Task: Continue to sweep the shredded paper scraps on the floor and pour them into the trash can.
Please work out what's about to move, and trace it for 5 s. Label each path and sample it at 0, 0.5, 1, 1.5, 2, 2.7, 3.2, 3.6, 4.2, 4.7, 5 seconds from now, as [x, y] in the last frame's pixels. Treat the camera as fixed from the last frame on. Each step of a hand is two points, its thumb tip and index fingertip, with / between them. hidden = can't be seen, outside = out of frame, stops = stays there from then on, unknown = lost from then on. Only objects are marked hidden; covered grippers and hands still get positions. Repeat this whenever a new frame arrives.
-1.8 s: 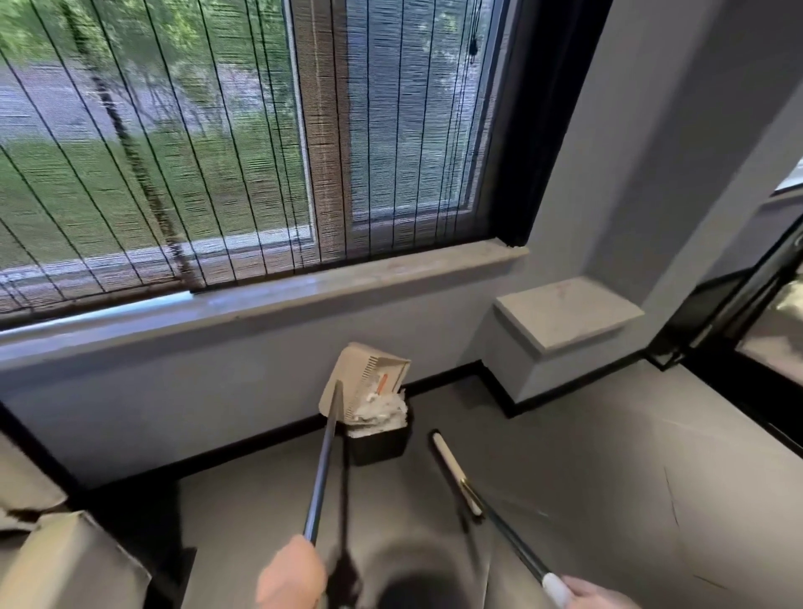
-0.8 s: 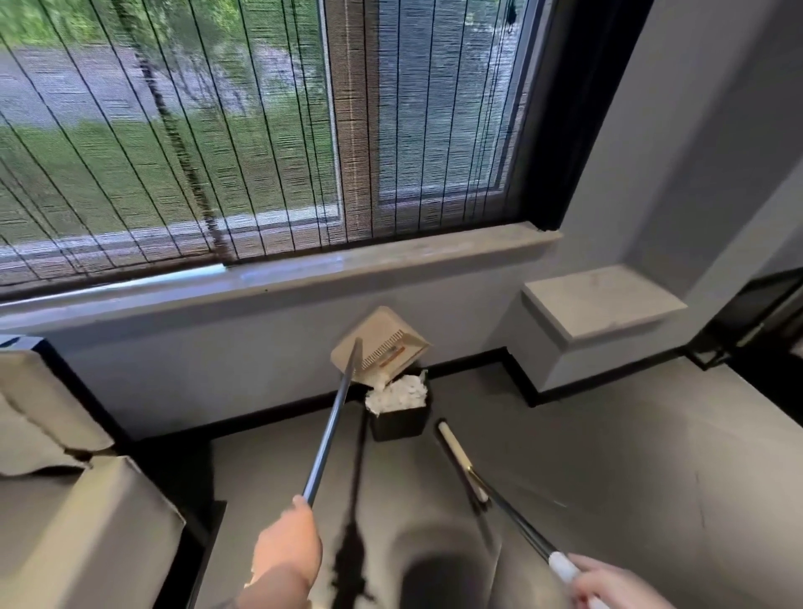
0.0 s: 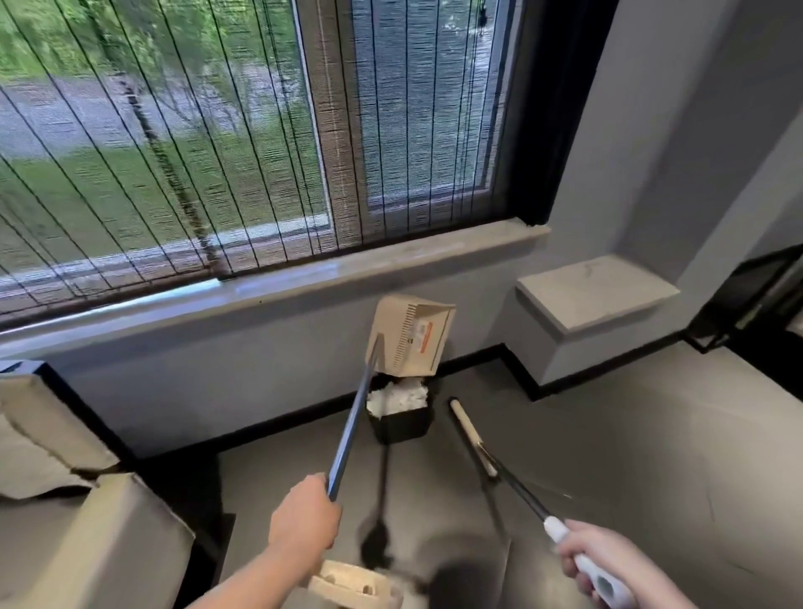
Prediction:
beige long-handled dustpan: [408, 337] [527, 386] outside outside outside outside hidden hidden hidden hidden hidden
broom with metal handle: [479, 446] [607, 474] outside outside hidden hidden hidden hidden hidden hidden hidden
left hand: [325, 507]/[336, 503] [412, 496]/[410, 492] outside outside outside outside unknown
right hand: [554, 572]/[544, 555] outside outside unknown

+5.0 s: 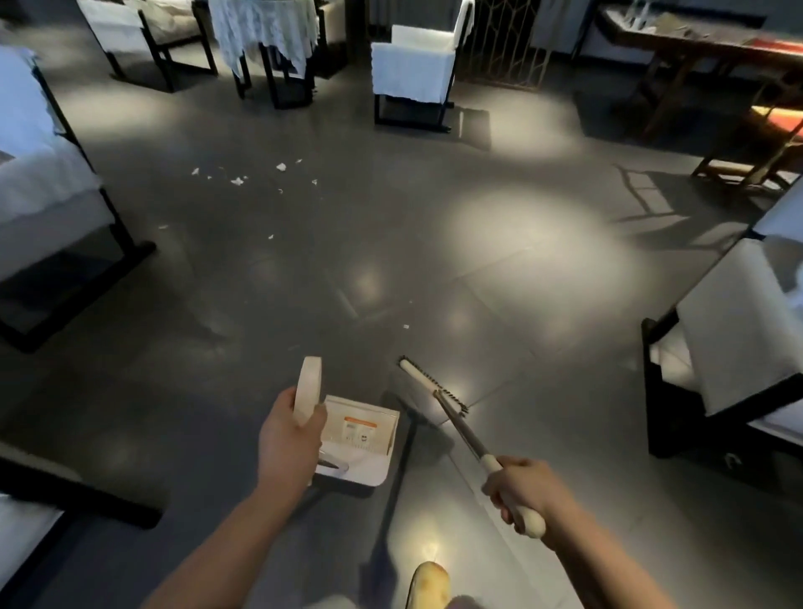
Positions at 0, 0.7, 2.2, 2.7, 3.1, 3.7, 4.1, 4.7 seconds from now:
beige long-handled dustpan: [355, 442] [343, 276] [275, 150] [258, 126] [211, 107] [158, 99] [168, 94] [149, 89]
broom with metal handle: [437, 392] [401, 270] [363, 164] [314, 135] [262, 105] [199, 87] [193, 60] [118, 59]
left hand: [317, 408]/[312, 399] [314, 264]/[311, 259] [256, 142]/[256, 141] [222, 118]/[221, 120] [181, 104]/[180, 103] [140, 99]/[137, 97] [135, 90]/[135, 91] [135, 98]/[129, 86]
right hand: [491, 497]/[482, 481] [434, 332]/[434, 329] [365, 182]/[363, 170] [319, 143]/[320, 135] [271, 118]/[269, 102] [213, 93]/[220, 91] [229, 65]/[233, 75] [165, 54]/[171, 72]

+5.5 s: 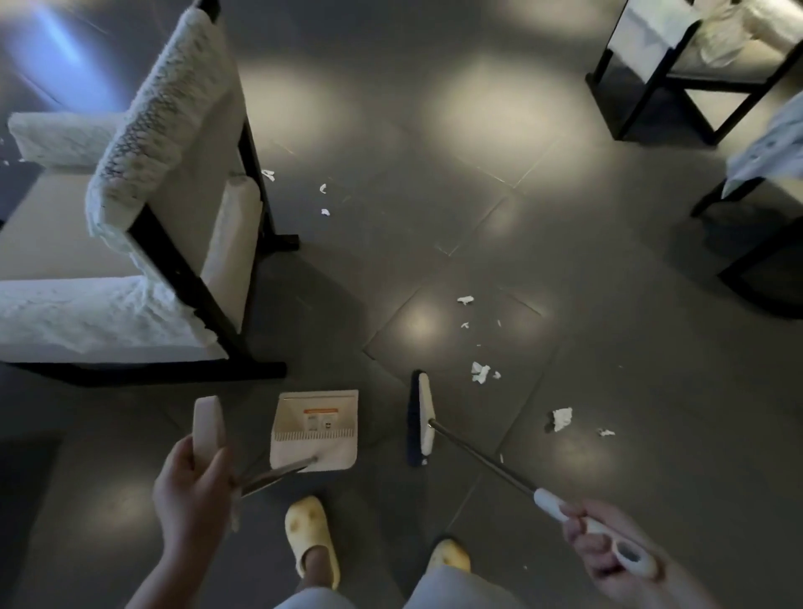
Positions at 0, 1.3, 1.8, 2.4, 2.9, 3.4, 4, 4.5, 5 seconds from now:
beige long-handled dustpan: [315, 431] [323, 247] [344, 149] [352, 58] [330, 21] outside outside outside outside
broom with metal handle: [428, 419] [369, 193] [367, 102] [365, 37] outside outside outside outside outside
left hand: [229, 455]/[226, 458] [276, 248]/[272, 239] [311, 145]/[301, 141] [317, 55]/[309, 51] [312, 13]/[306, 15] outside outside outside outside
right hand: [549, 531]/[538, 517] [466, 228]/[445, 226] unknown

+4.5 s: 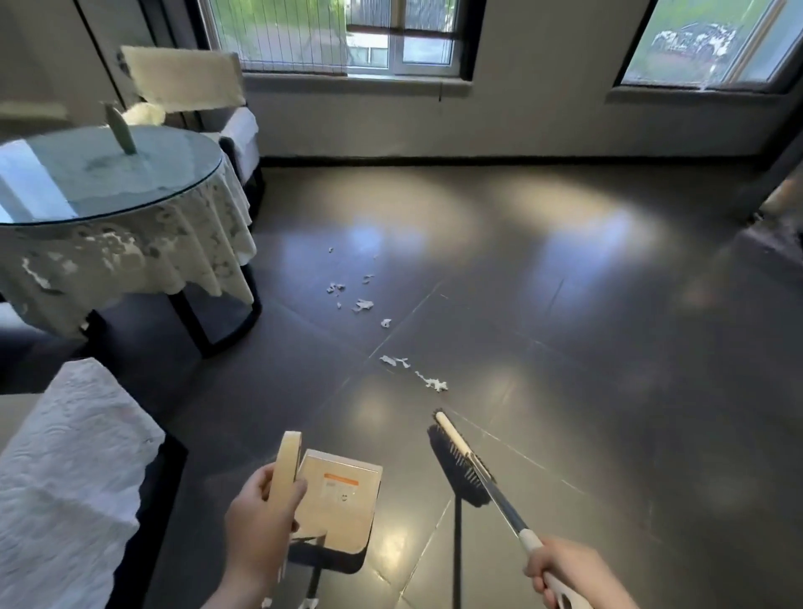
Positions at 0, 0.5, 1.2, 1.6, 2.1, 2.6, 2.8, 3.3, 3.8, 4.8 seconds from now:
beige long-handled dustpan: [335, 502] [379, 339] [384, 230] [368, 202] [344, 183] [348, 176] [355, 178] [375, 179] [411, 189] [457, 186]
broom with metal handle: [465, 452] [456, 287] [421, 203] [393, 176] [370, 150] [355, 152] [354, 164] [372, 157] [403, 178] [412, 188]
pile of white paper scraps: [361, 305] [361, 305] [361, 305] [361, 305] [361, 305] [361, 305] [361, 305] [361, 305] [361, 305] [420, 190]
left hand: [304, 478]/[300, 475] [342, 328]/[333, 326] [357, 226]/[356, 227] [350, 203]/[348, 201] [331, 185]/[328, 182] [340, 181]/[337, 181] [345, 181]/[344, 184] [367, 182]/[366, 185] [422, 198]/[425, 201] [488, 191]/[490, 191]
right hand: [536, 596]/[531, 593] [514, 342]/[506, 338] [462, 233]/[458, 228] [432, 195]/[429, 191] [400, 164]/[398, 160] [378, 162]/[376, 164] [385, 172]/[382, 174] [426, 152]/[417, 153] [434, 188]/[436, 183] [440, 181]/[440, 180]

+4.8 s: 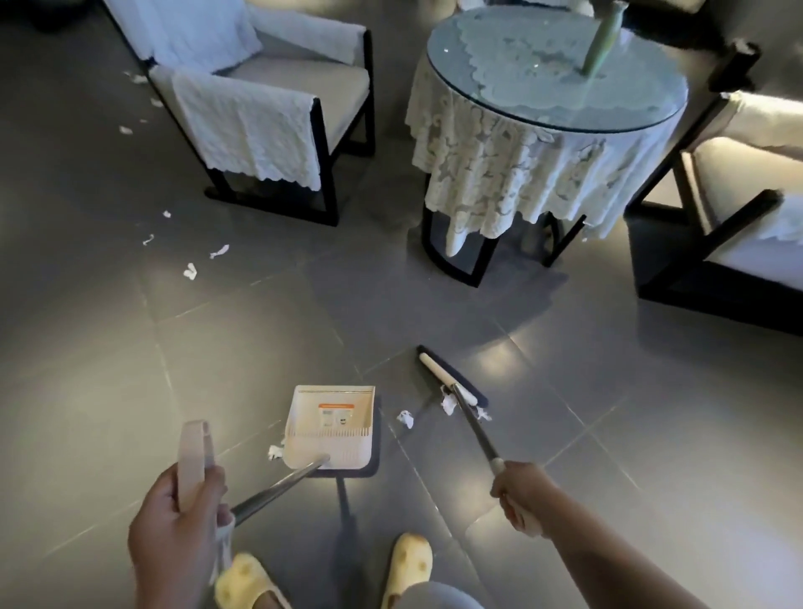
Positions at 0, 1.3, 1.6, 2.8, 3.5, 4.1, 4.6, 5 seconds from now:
beige long-handled dustpan: [330, 428] outside outside [165, 512] outside outside outside outside
broom with metal handle: [450, 382] [155, 487] [85, 486] [369, 435] [250, 501] [41, 492] outside outside
pile of white paper scraps: [448, 403] [134, 498] [55, 506] [278, 424] [278, 424] [263, 430] [231, 414] [219, 389]
left hand: [220, 466]/[222, 480] outside outside [18, 528]/[20, 536] outside outside outside outside
right hand: [499, 497]/[494, 490] outside [168, 578]/[158, 589] [372, 579]/[367, 580] outside outside outside outside

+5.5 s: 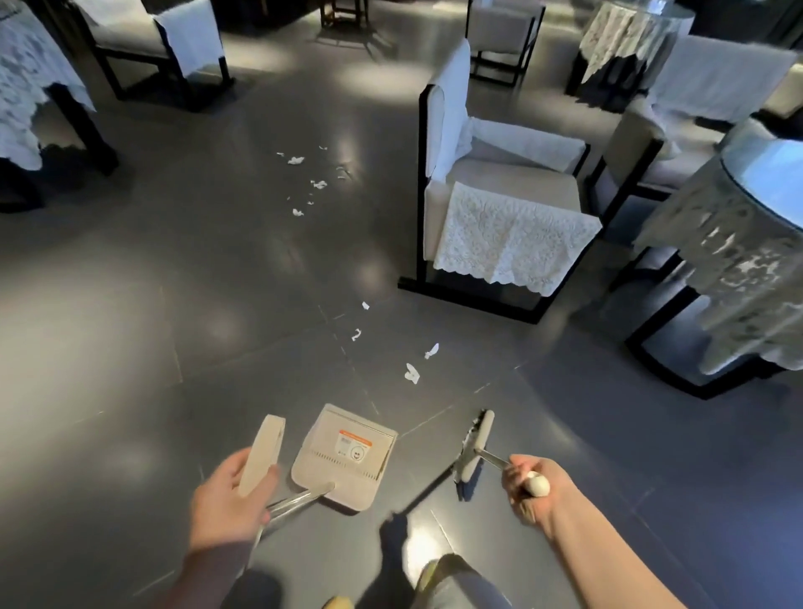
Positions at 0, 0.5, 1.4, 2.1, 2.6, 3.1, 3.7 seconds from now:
beige long-handled dustpan: [344, 458] [310, 330] [247, 208] [208, 173] [219, 144] [238, 122] [319, 142]
broom with metal handle: [477, 448] [417, 324] [315, 211] [302, 200] [306, 167] [296, 159] [392, 187]
pile of white paper scraps: [465, 448] [421, 383] [359, 314] [336, 300] stops
left hand: [275, 469]/[274, 455] [249, 325]/[247, 322] [203, 195]/[199, 193] [166, 158]/[163, 154] [200, 131]/[196, 133] [219, 109]/[220, 107] [299, 129]/[298, 123]
right hand: [508, 470]/[514, 463] [452, 338]/[457, 334] [325, 232]/[332, 228] [295, 232]/[294, 223] [296, 205]/[293, 198] [275, 192]/[282, 196] [374, 215]/[372, 208]

